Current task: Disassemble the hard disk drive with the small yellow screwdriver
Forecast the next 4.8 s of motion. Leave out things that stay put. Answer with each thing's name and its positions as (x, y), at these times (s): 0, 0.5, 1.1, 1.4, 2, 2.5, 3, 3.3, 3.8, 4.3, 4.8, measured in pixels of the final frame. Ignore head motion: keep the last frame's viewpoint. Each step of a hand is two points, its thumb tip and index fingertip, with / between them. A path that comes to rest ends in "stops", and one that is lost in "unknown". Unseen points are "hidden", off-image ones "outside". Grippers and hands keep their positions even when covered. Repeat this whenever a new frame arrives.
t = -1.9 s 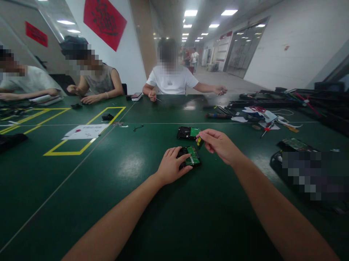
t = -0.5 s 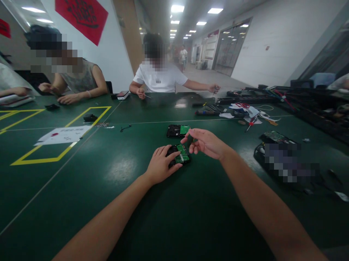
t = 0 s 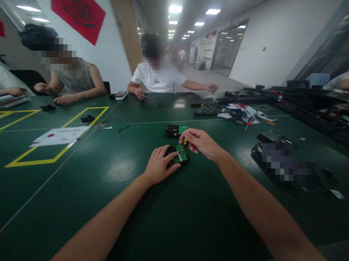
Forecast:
right hand: (183, 133)/(182, 139) (185, 132)/(180, 135) (183, 134)/(180, 138) (183, 133)/(181, 133) (185, 131)/(182, 130) (185, 131)/(184, 132) (182, 137)/(180, 145) (186, 128)/(181, 135) (182, 133)/(186, 140) stops

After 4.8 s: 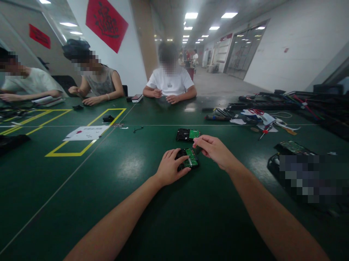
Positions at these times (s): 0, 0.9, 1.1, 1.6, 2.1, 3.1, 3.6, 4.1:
small yellow and black screwdriver: (198, 149) (199, 144) (200, 145) (200, 147) (199, 148) (198, 145) (198, 144) (203, 144)
right hand: (194, 138)/(195, 146) (196, 135)/(200, 137) (194, 137)/(200, 139) (197, 137)/(200, 139) (196, 137)/(194, 141) (196, 134)/(194, 137) (197, 135)/(195, 138) (203, 136)/(200, 139)

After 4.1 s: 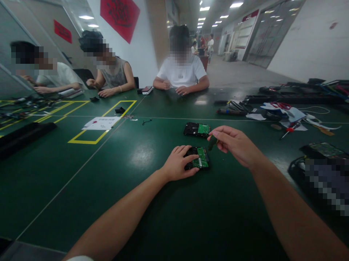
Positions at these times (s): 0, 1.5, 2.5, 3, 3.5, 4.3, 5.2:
small yellow and black screwdriver: (212, 142) (214, 145) (213, 147) (212, 148) (214, 149) (213, 145) (211, 147)
right hand: (213, 133)/(210, 136) (214, 134)/(207, 138) (211, 136)/(211, 139) (211, 136)/(208, 142) (210, 138)/(214, 143) (212, 137)/(208, 138) (214, 136)/(209, 137)

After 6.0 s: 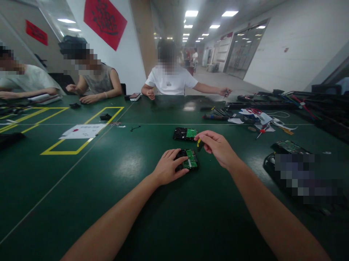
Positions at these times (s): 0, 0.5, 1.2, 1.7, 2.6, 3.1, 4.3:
small yellow and black screwdriver: (200, 145) (197, 139) (199, 141) stops

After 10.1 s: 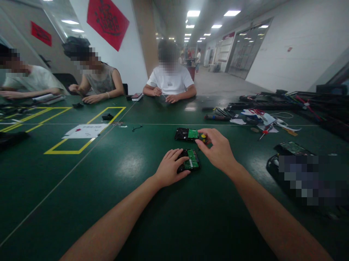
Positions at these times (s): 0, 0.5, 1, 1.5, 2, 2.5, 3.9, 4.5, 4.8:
small yellow and black screwdriver: (203, 139) (201, 141) (202, 140) (205, 138) (214, 156) (214, 156) (202, 156) (203, 155) (203, 153)
left hand: (189, 172)/(189, 158) (189, 172)/(189, 158) (189, 172)/(189, 159) (189, 172)/(189, 158) (183, 176)/(187, 154) (192, 182)/(189, 152) (191, 191)/(194, 175) (189, 187)/(192, 175) (190, 187)/(191, 172)
right hand: (199, 140)/(198, 134) (199, 143)/(194, 133) (199, 146)/(196, 129) (203, 141)/(201, 130) (212, 165)/(215, 160) (215, 163)/(213, 161) (196, 161)/(197, 162) (197, 159)/(198, 160) (196, 158)/(198, 160)

